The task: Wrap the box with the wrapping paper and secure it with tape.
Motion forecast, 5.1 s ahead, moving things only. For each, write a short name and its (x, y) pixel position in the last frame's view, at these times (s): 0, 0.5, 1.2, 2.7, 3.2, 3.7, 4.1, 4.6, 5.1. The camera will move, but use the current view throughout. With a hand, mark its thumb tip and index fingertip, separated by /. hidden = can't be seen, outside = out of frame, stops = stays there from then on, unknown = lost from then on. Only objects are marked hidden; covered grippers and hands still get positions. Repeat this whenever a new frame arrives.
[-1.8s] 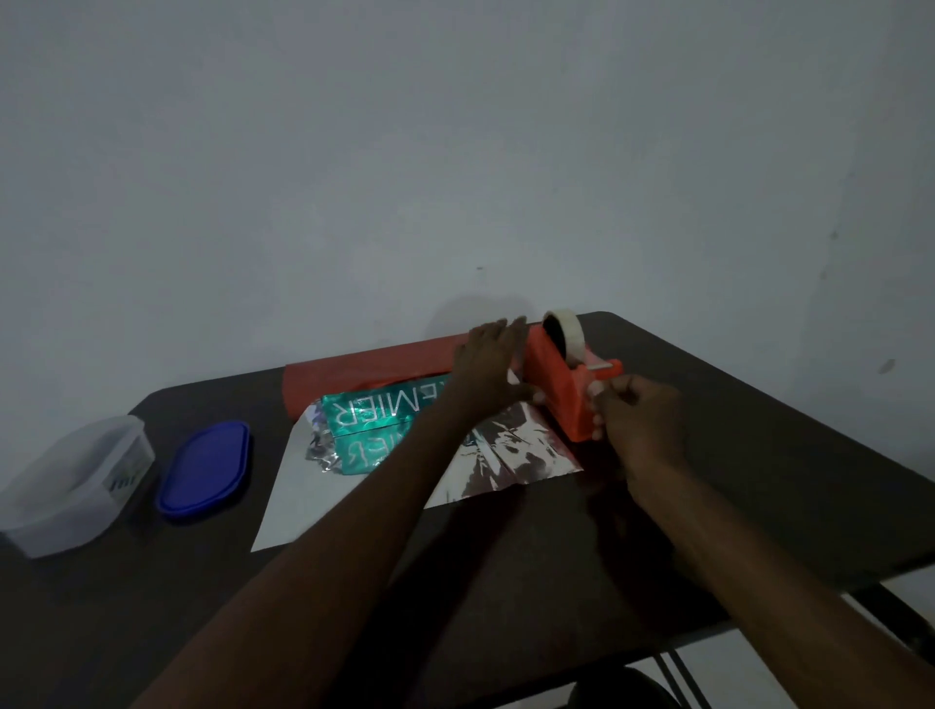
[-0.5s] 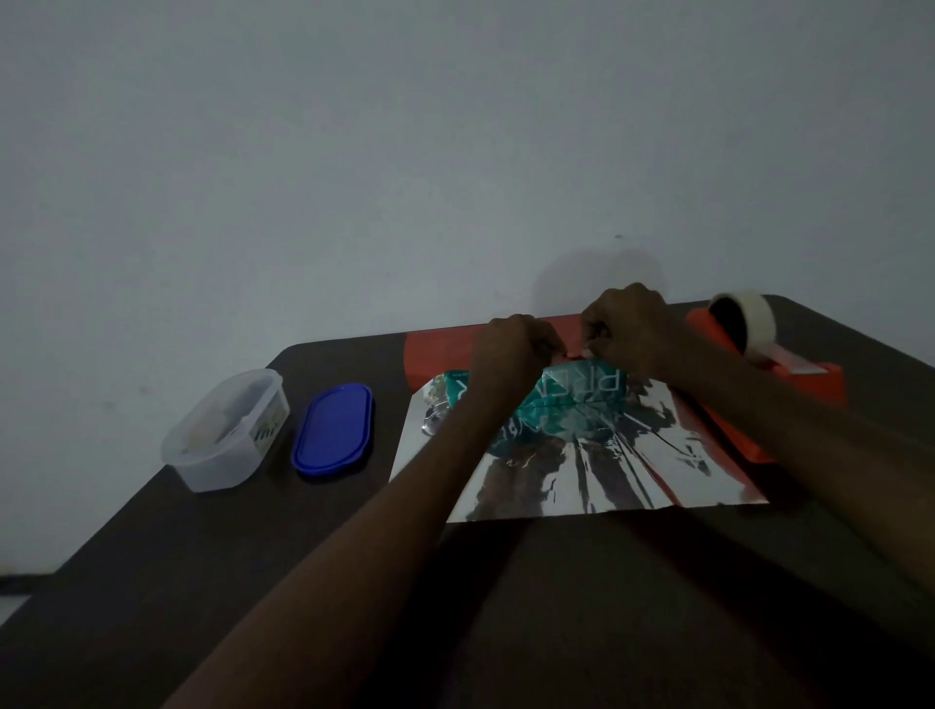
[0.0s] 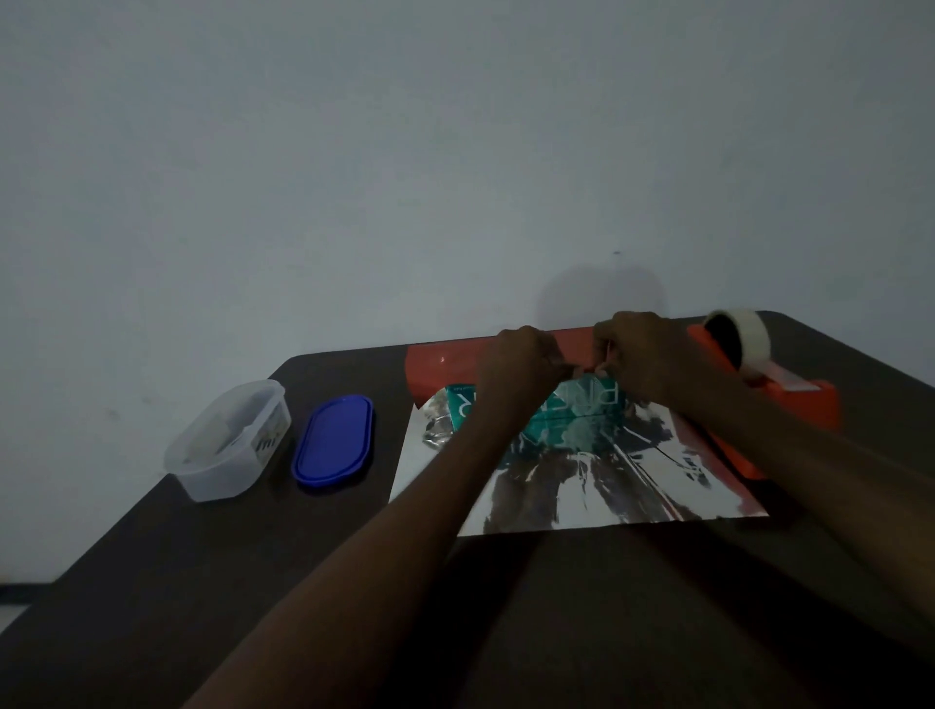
red and silver wrapping paper: (573, 436) (573, 436) (573, 434) (569, 436) (565, 434) (544, 438) stops
piece of clear tape: hidden hidden hidden hidden hidden hidden hidden (801, 365) (812, 409)
left hand: (577, 366)/(560, 361) (560, 371)/(560, 364) (560, 370)/(579, 343) (569, 368)/(575, 359) (556, 373)/(559, 363) (731, 430)/(685, 316) (769, 439)/(733, 306) (766, 440)/(721, 310) (766, 439)/(708, 314)
right hand: (608, 369)/(602, 365) (612, 366)/(600, 365) (604, 361)/(588, 363) (595, 363)/(582, 359) (615, 377)/(597, 376) (770, 330)/(797, 332) (797, 373)/(830, 380) (815, 363)/(821, 387) (813, 417)/(812, 438)

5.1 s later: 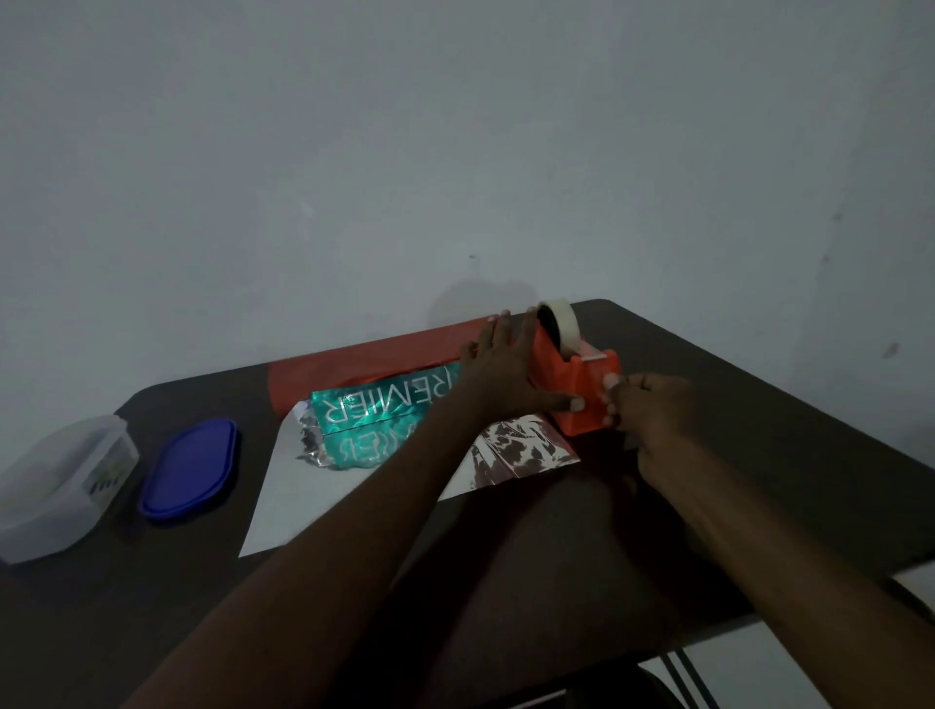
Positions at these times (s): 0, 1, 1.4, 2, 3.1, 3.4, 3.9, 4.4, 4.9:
red and silver wrapping paper: (403, 430) (421, 422) (419, 420) (413, 421) (407, 419) (407, 420) (399, 426) (405, 426) (406, 422)
piece of clear tape: (603, 373) (423, 343) (398, 348) (391, 358) (360, 382) (358, 378) (344, 382) (357, 379) (356, 384)
left hand: (577, 401)/(531, 305) (387, 368)/(396, 362) (375, 375)/(386, 369) (319, 391)/(331, 386) (330, 386)/(321, 390) (331, 384)/(325, 384) (320, 384)/(327, 381) (339, 379)/(349, 363) (331, 385)/(337, 377)
right hand: (606, 379)/(604, 395) (430, 342)/(436, 348) (401, 347)/(409, 346) (402, 359)/(405, 358) (381, 383)/(377, 367) (381, 388)/(379, 373) (370, 373)/(360, 376) (369, 378)/(360, 375) (377, 376)/(373, 374)

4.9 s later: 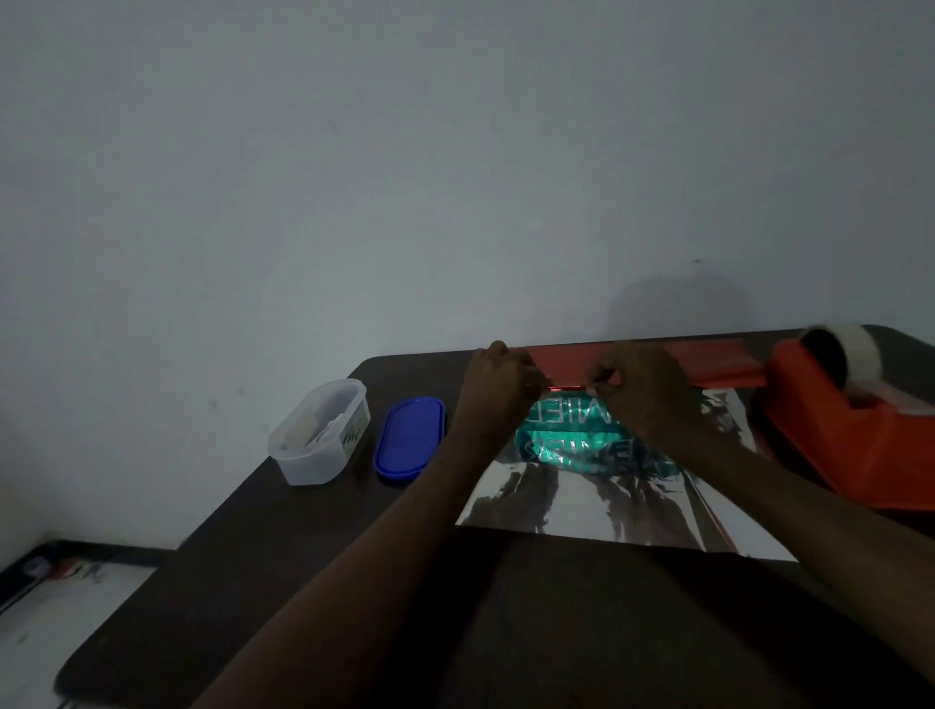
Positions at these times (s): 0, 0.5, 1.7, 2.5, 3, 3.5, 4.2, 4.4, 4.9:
red and silver wrapping paper: (624, 441) (614, 433) (626, 438) (635, 449) (644, 456) (647, 452) (642, 433) (635, 433) (630, 448)
teal Premier package: (593, 414) (600, 411) (608, 502) hidden hidden hidden hidden hidden hidden
left hand: (540, 386)/(547, 379) (603, 337)/(589, 321) (515, 378)/(512, 393) (561, 384)/(541, 397) (555, 375)/(539, 371) (541, 388)/(540, 372) (540, 346)/(532, 337) (527, 358)/(534, 351) (554, 442)/(551, 412)
right hand: (591, 385)/(588, 382) (617, 414)/(616, 416) (610, 378)/(616, 391) (592, 388)/(618, 402) (601, 387)/(627, 409) (601, 365)/(624, 399) (661, 334)/(659, 334) (671, 348)/(668, 349) (654, 473)/(645, 424)

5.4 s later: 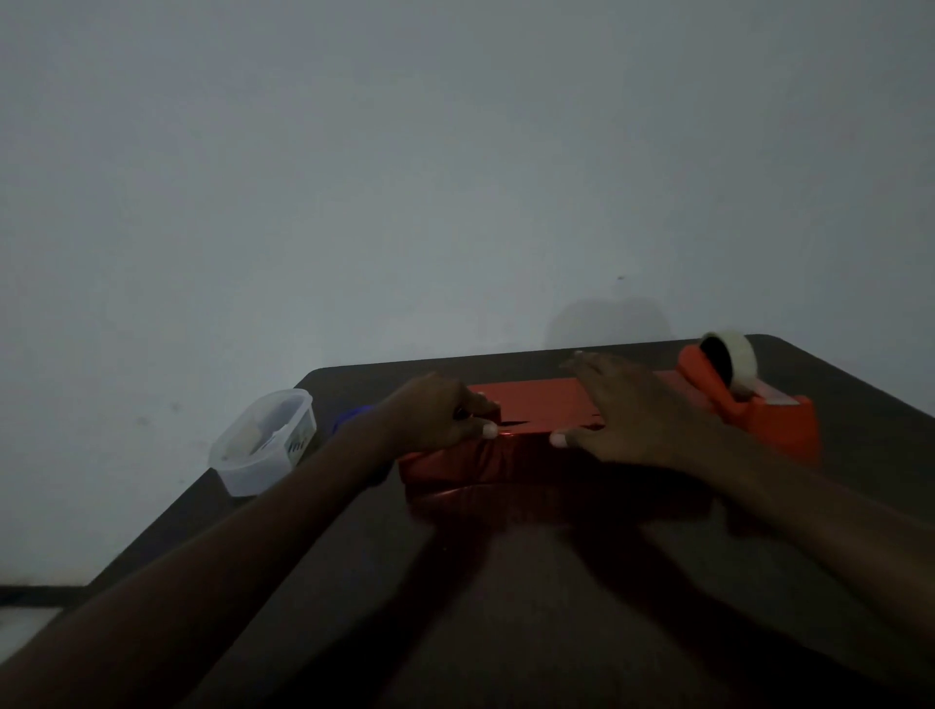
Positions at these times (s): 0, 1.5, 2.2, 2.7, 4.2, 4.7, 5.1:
piece of clear tape: hidden hidden hidden hidden (792, 403) (786, 420) (697, 397)
left hand: (495, 429)/(496, 405) (526, 422)/(522, 386) (551, 407)/(535, 378) (565, 420)/(537, 377) (571, 424)/(542, 380) (580, 427)/(542, 379) (573, 423)/(542, 379)
right hand: (552, 435)/(562, 363) (565, 417)/(559, 380) (566, 418)/(558, 384) (599, 420)/(590, 402) (810, 411)/(799, 430) (790, 429)/(792, 437) (711, 399)/(705, 410)

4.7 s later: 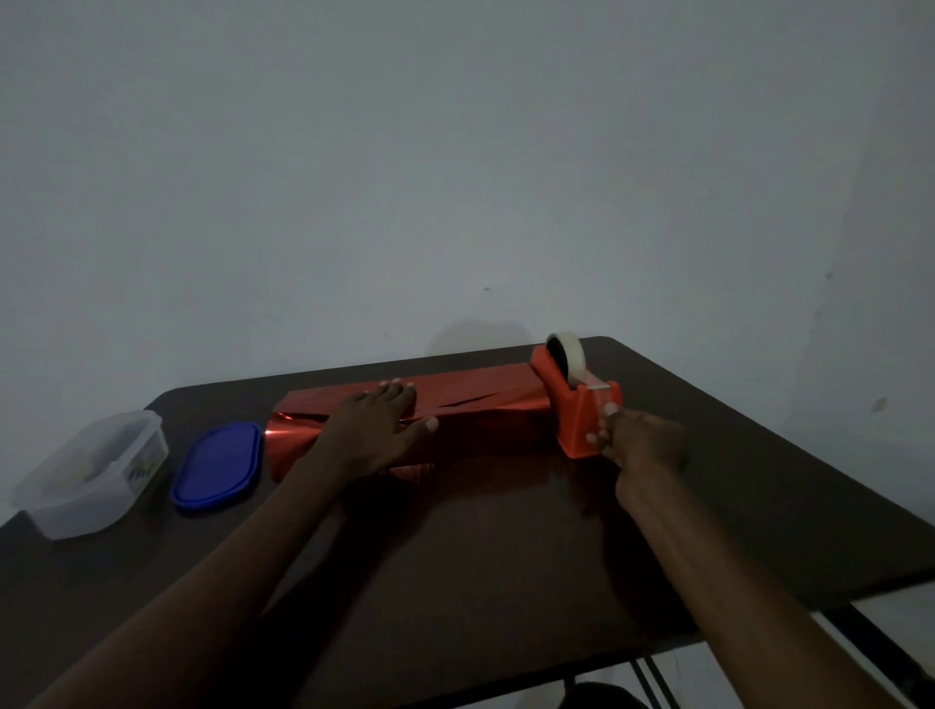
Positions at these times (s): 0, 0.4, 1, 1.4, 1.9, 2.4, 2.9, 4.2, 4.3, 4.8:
piece of clear tape: (603, 401) (536, 387) (434, 389) (436, 399) (432, 404) (432, 404) (432, 407) (433, 406) hidden hidden
right hand: (604, 407)/(605, 414) (545, 387)/(540, 396) (426, 385)/(457, 378) (432, 391)/(444, 391) (427, 391)/(443, 392) (449, 374)/(463, 369) (452, 396)/(430, 395) (436, 384)/(429, 381) (427, 391)/(416, 380) (414, 404)/(420, 408)

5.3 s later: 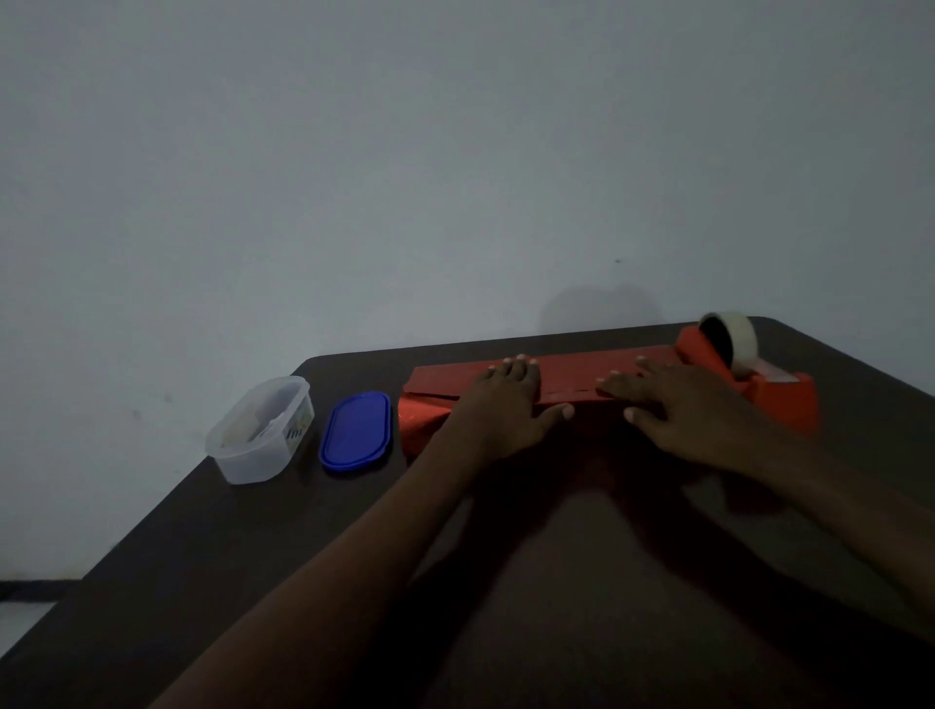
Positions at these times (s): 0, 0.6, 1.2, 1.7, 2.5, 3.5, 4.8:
piece of clear tape: hidden hidden hidden (798, 390) (792, 422) (609, 359) (601, 388)
left hand: (569, 405)/(530, 360) (609, 412)/(581, 361) (619, 419)/(582, 365) (617, 418)/(582, 365) (618, 418)/(581, 364) (612, 419)/(579, 365) (609, 420)/(578, 365)
right hand: (621, 408)/(593, 376) (692, 353)/(685, 357) (775, 367)/(797, 368) (804, 387)/(810, 407) (785, 431)/(780, 442) (608, 356)/(612, 361) (609, 388)/(635, 379)

